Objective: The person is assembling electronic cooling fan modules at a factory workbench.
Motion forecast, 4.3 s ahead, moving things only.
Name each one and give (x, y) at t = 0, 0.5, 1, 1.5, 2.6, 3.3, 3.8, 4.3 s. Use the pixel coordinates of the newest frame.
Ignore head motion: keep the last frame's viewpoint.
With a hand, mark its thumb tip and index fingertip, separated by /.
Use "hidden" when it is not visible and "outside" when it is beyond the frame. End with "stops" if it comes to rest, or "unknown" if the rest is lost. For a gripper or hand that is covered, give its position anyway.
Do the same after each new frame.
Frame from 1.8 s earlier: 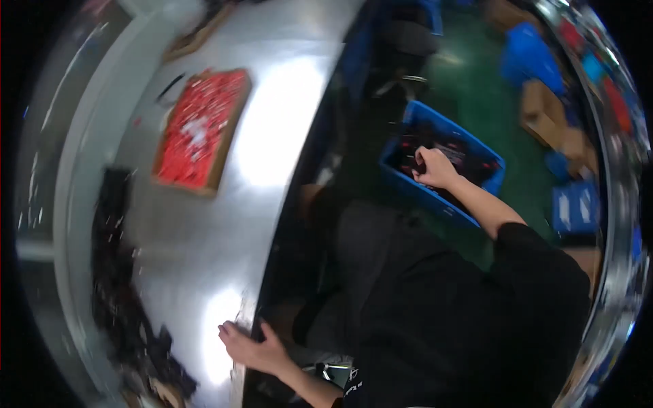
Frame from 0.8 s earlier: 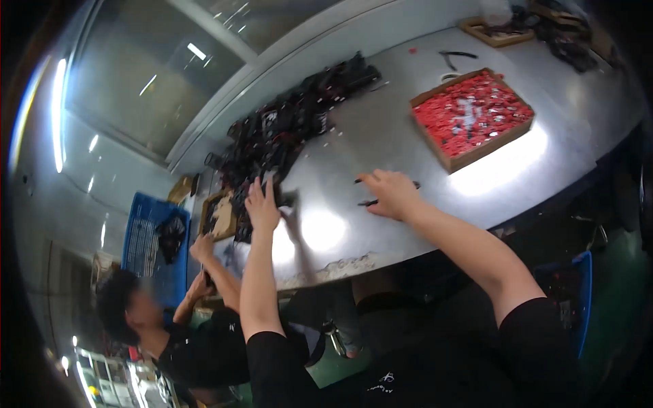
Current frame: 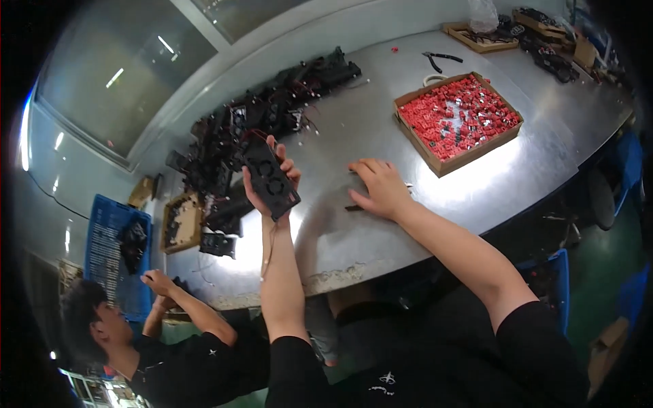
black dual-fan module with red wires: (269, 177) (277, 184) (287, 181) (309, 186) (329, 192) (321, 193) (332, 187) (336, 151)
left hand: (243, 167)/(272, 137) (254, 165)/(281, 137) (258, 164)/(286, 139) (276, 161)/(311, 141) (312, 169)/(338, 164) (299, 169)/(316, 166) (308, 170)/(308, 157) (340, 180)/(341, 174)
right hand: (351, 194)/(352, 164) (435, 135)/(431, 126) (465, 131)/(462, 125) (376, 160)/(363, 148) (341, 231)/(337, 224) (335, 227)/(334, 208) (341, 219)/(344, 206) (353, 180)/(347, 166)

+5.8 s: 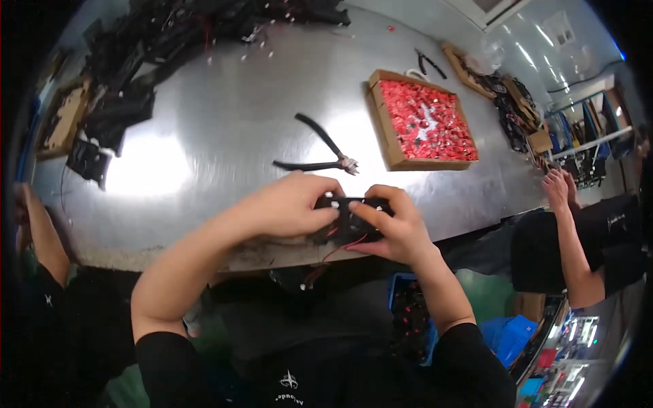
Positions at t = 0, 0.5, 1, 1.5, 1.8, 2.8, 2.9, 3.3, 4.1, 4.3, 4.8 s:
black dual-fan module with red wires: (349, 218) (350, 210) (351, 168) (358, 160) (352, 170) (364, 206) stops
left hand: (334, 215)/(335, 205) (330, 197)/(340, 188) (331, 175)/(335, 154) (335, 171)/(340, 160) (327, 175)/(334, 162) (329, 208)/(362, 166) (327, 207)/(361, 167) (328, 210)/(362, 171) (333, 202)/(343, 172) (333, 205)/(346, 177) (351, 252)/(362, 241)
right hand: (354, 246)/(350, 210) (352, 234)/(356, 196) (333, 184)/(365, 156) (344, 173)/(370, 151) (344, 199)/(368, 161) (360, 229)/(376, 189) (362, 229)/(377, 189) (363, 233)/(375, 192) (362, 236)/(373, 195) (361, 236)/(372, 195) (362, 233)/(369, 191)

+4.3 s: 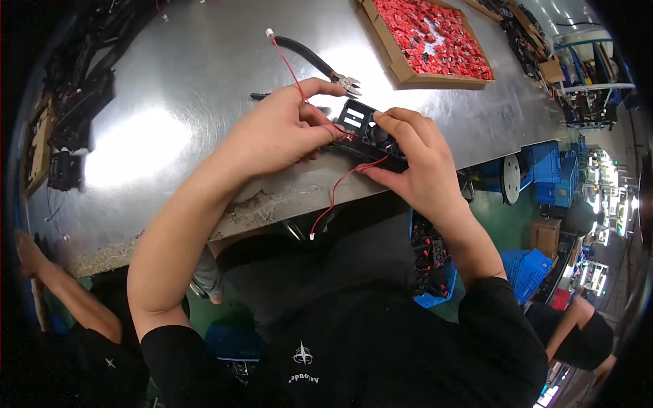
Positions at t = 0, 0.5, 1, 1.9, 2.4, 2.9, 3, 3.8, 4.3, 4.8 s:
small red square plastic part: hidden hidden hidden hidden hidden (336, 137) (337, 138) (322, 147) stops
left hand: (333, 134)/(344, 99) (361, 191)/(374, 176) (341, 132)/(336, 121) (340, 152)/(350, 93) (343, 156)/(336, 101) (345, 156)/(336, 102) (346, 155)/(337, 103) (327, 166)/(331, 108) stops
right hand: (371, 168)/(379, 116) (373, 164)/(376, 113) (368, 164)/(375, 113) (366, 159)/(368, 108) (381, 139)/(372, 94) (409, 48)/(408, 40) (413, 40)/(413, 33) (402, 38)/(403, 28) (387, 36)/(392, 28) (339, 70)/(342, 61)

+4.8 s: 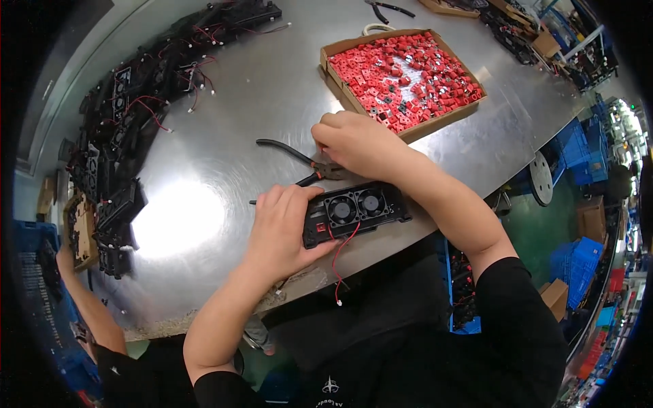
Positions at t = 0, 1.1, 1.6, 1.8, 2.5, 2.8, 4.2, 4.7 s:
black dual-fan module with red wires: (355, 213) (341, 195) (346, 195) (337, 200) (335, 207) (333, 207) (336, 193) (345, 205)
small red square plastic part: (321, 227) (310, 215) (315, 216) hidden hidden hidden hidden hidden
small red square plastic part: (324, 140) (324, 140) (322, 141) (297, 201) (310, 220) hidden hidden (325, 223)
left hand: (331, 241)/(320, 190) (321, 227)/(303, 182) (329, 227)/(304, 182) (330, 222)/(306, 180) (335, 219)/(307, 183) (334, 217)/(306, 181) (337, 221)/(307, 176) (338, 221)/(309, 185)
right hand: (325, 149)/(325, 140) (344, 122)/(341, 115) (339, 139)/(334, 132) (321, 194)/(318, 186) (337, 215)/(326, 209) (335, 213)/(323, 207) (346, 213)/(327, 207) (338, 221)/(332, 209)

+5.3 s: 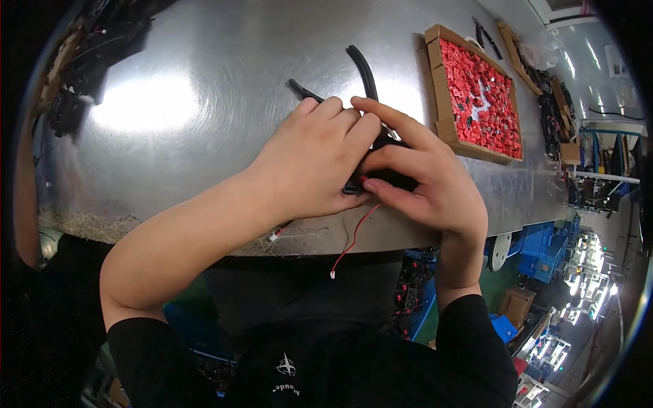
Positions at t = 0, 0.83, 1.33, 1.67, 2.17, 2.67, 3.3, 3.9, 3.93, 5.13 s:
black dual-fan module with red wires: (388, 171) (398, 171) (404, 171) (404, 171) (370, 173) (367, 179) (391, 178) (349, 182) (348, 178) (332, 139)
small red square plastic part: (363, 180) (391, 124) (386, 138) (381, 150) (371, 173) (361, 173) (350, 172) (327, 145) (329, 140) (343, 123)
right hand: (376, 185)/(379, 169) (416, 113)/(416, 100) (405, 125)/(407, 116) (409, 124)/(413, 118) (386, 182)/(390, 171) (384, 193)/(380, 180) (386, 157)/(390, 125) (345, 157)/(353, 158) (347, 152)/(354, 158) (378, 113)/(372, 104)

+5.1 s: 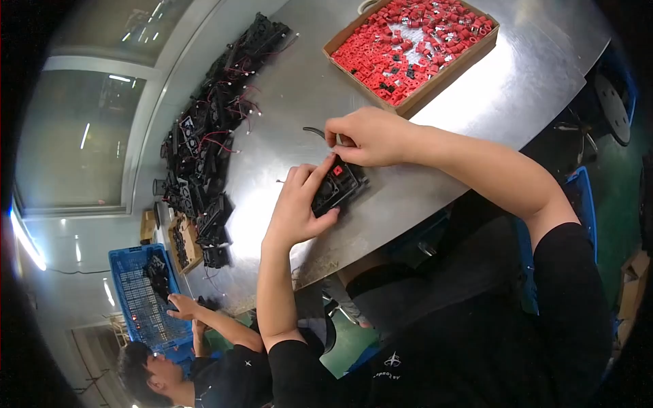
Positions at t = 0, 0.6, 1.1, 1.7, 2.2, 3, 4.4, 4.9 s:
black dual-fan module with red wires: (336, 186) (339, 189) (336, 189) (337, 188) (336, 188) (336, 188) (345, 193) (349, 190)
black-handled cutting pliers: (316, 135) (316, 135) (316, 135) (316, 135) (316, 135) (316, 135) (328, 144) (296, 176)
small red square plastic part: (338, 170) (343, 168) (345, 168) (347, 168) (340, 171) (341, 172) (345, 176) (351, 174)
left hand: (339, 212)/(332, 158) (345, 208)/(335, 159) (344, 206)/(335, 160) (346, 207)/(333, 157) (346, 206)/(329, 155) (347, 207)/(331, 165) (352, 210)/(331, 176) (353, 209)/(336, 175)
right hand: (337, 154)/(340, 146) (351, 169)/(343, 159) (350, 172)/(345, 161) (352, 170)/(353, 161) (349, 172)/(342, 166) (358, 172)/(344, 165) (366, 61)/(289, 131) (335, 136)/(303, 174)

